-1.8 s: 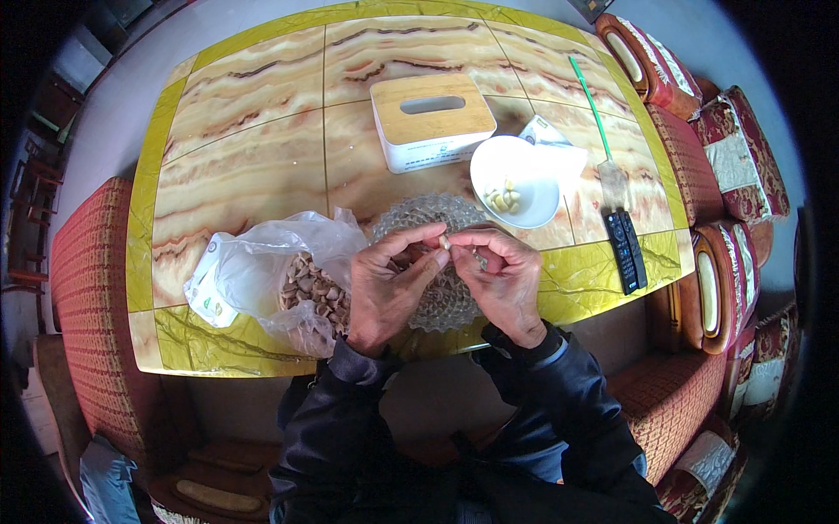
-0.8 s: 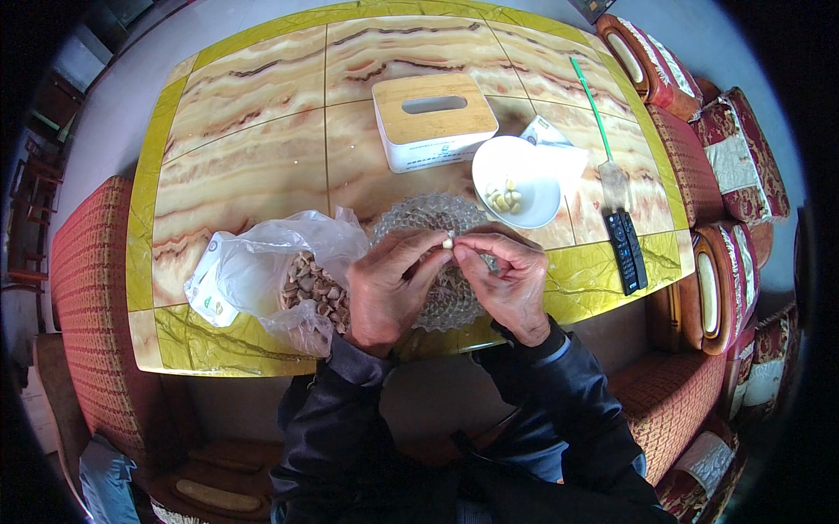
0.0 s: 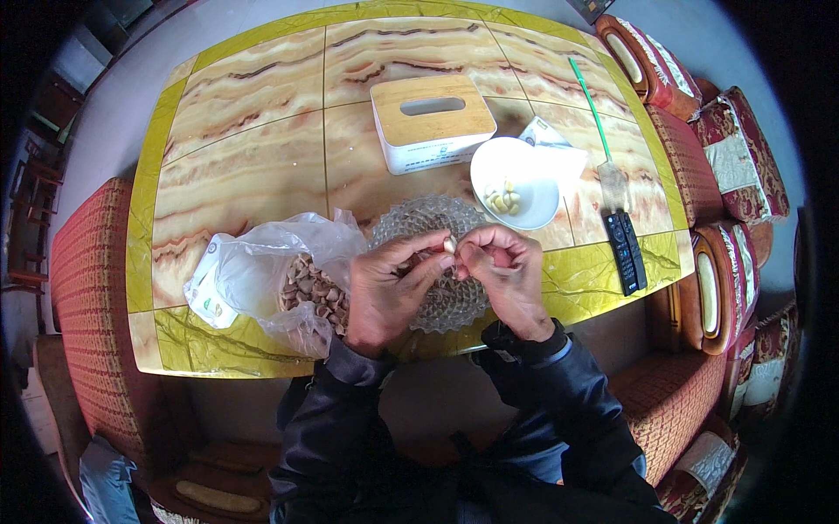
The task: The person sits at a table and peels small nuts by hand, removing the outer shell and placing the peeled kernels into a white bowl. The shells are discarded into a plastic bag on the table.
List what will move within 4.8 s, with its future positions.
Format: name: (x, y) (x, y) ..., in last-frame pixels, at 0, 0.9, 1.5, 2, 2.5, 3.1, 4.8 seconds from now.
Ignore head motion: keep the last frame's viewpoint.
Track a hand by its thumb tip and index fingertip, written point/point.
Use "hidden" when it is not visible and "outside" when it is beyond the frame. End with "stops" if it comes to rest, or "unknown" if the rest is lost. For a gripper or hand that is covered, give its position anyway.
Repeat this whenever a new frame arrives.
small garlic clove: (450, 245) (450, 248) (445, 245) (448, 249) (430, 237) (446, 249) (443, 257)
left hand: (447, 263)/(445, 240) (451, 262)/(448, 240) (432, 247)/(440, 251) (441, 250)/(448, 253) (421, 241)/(433, 230) (439, 260)/(440, 246) (434, 265)/(437, 247)

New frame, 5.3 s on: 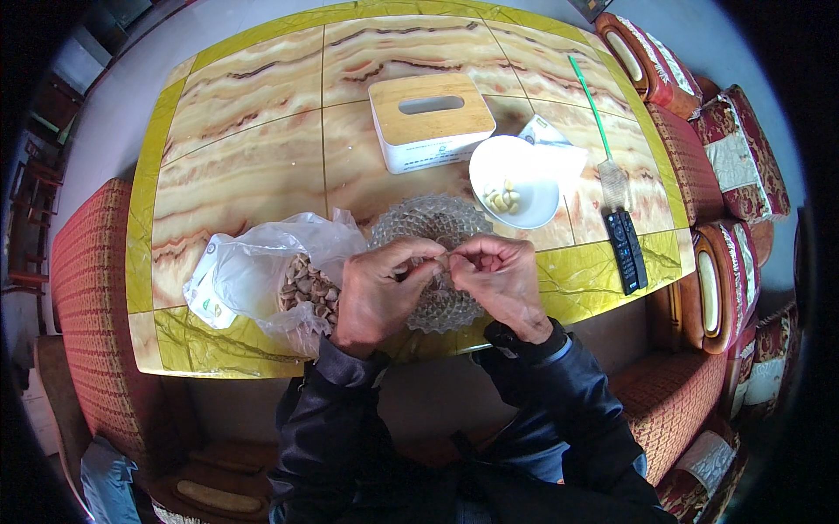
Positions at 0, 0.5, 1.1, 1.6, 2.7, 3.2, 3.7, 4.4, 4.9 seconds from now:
small garlic clove: (442, 259) (435, 238) (428, 235) (422, 231) (453, 245) (447, 257) (446, 257) (514, 187) hidden
left hand: (434, 267)/(437, 253) (420, 245)/(433, 237) (409, 236)/(426, 235) (403, 234)/(419, 230) (437, 251)/(441, 240) (437, 259)/(440, 253) (435, 254)/(436, 253) (427, 246)/(426, 241) (422, 248)/(420, 251)
right hand: (451, 261)/(448, 261) (458, 252)/(460, 254) (447, 259)/(448, 255) (449, 262)/(442, 245) (451, 258)/(450, 232) (450, 266)/(450, 250) (448, 270)/(444, 250) (515, 197)/(519, 187) (531, 190)/(533, 198)

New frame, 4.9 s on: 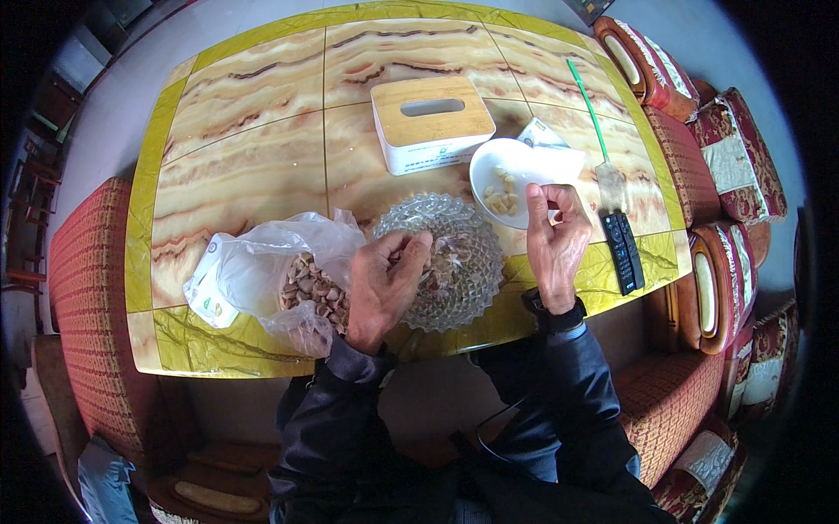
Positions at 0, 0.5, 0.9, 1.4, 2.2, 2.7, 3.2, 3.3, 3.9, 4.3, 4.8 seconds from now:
small garlic clove: hidden hidden hidden (417, 258) (443, 243) (442, 242) (447, 247) (447, 248) (443, 243) (434, 252) (449, 247)
handful of unpeeled garlic cloves: hidden hidden (395, 272) (412, 272) hidden hidden hidden hidden hidden hidden hidden
left hand: (422, 248)/(421, 251) (424, 244)/(429, 237) (384, 218)/(427, 221) (414, 229)/(444, 222) (428, 238)/(435, 237) (435, 242)/(439, 247) (440, 254)/(441, 251) (440, 257)/(440, 251) (436, 253)/(434, 249) (430, 260)/(429, 258) (435, 259)/(434, 260)
right hand: (530, 191)/(532, 200) (470, 233)/(480, 234) (458, 248)/(453, 231) (439, 262)/(433, 245) (451, 256)/(445, 226) (453, 251)/(449, 231) (456, 252)/(461, 239) (456, 253)/(460, 241) (453, 255)/(453, 241) (446, 265)/(445, 250) (462, 246)/(448, 238)

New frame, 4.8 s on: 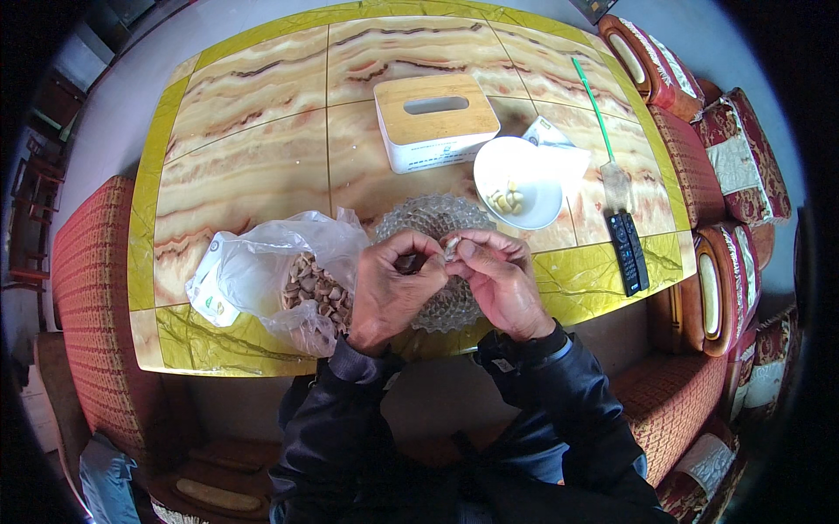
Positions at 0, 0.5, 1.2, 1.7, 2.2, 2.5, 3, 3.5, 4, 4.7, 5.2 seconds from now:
small garlic clove: (452, 246) (467, 232) (445, 247) (444, 250) (445, 246) (449, 246) (452, 241) (451, 246) (446, 252) (467, 233) (451, 244)
right hand: (466, 246)/(452, 238) (480, 229)/(462, 222) (455, 254)/(451, 238) (456, 249)/(446, 240) (448, 262)/(449, 240) (455, 259)/(447, 244) (460, 253)/(458, 236) (454, 258)/(457, 240) (450, 262)/(455, 246) (476, 239)/(465, 231) (458, 255)/(455, 241)

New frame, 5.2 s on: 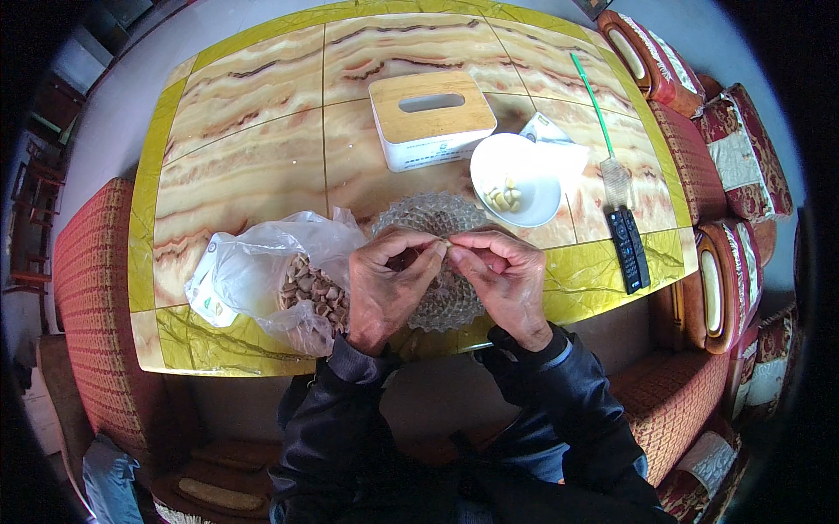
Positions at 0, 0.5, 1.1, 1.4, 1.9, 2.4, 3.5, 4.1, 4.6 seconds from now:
small garlic clove: (447, 242) (441, 249) (454, 241) (474, 229) (462, 237) (454, 247) (447, 248) (474, 228) (454, 240)
right hand: (454, 254)/(452, 240) (448, 262)/(447, 248) (466, 245)/(448, 235) (484, 235)/(466, 220) (477, 237)/(468, 226) (465, 246)/(463, 243) (459, 251)/(445, 252) (487, 227)/(470, 232) (466, 245)/(453, 240)

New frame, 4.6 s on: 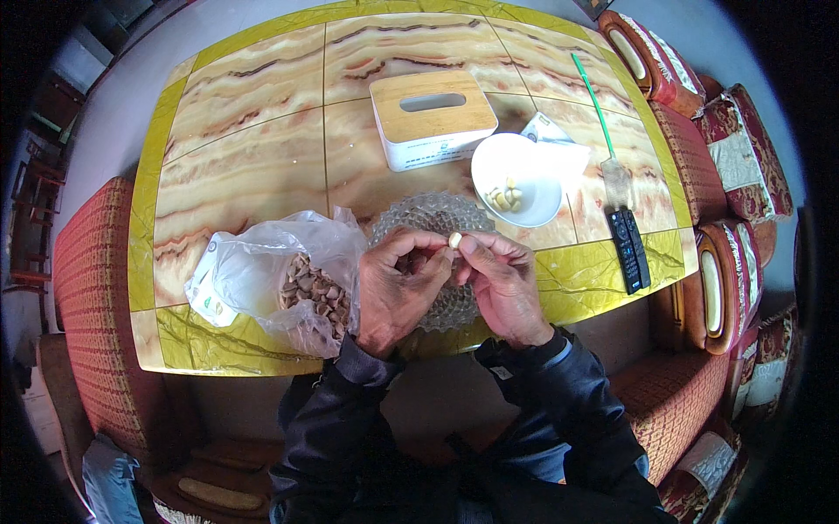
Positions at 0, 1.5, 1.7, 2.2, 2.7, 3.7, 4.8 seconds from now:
small garlic clove: (455, 240) (452, 246) (450, 250) (534, 189) hidden hidden hidden
small garlic clove: hidden hidden hidden hidden hidden (421, 257) (446, 244)
left hand: (445, 254)/(443, 247) (440, 254)/(443, 247) (441, 253)/(439, 250) (440, 255)/(429, 251) (438, 256)/(429, 254) (406, 225)/(443, 218) (440, 251)/(436, 235)
right hand: (467, 245)/(454, 239) (458, 253)/(454, 234) (462, 251)/(453, 236) (531, 202)/(535, 190) (508, 231)/(497, 212) (438, 267)/(432, 251) (452, 257)/(448, 236)

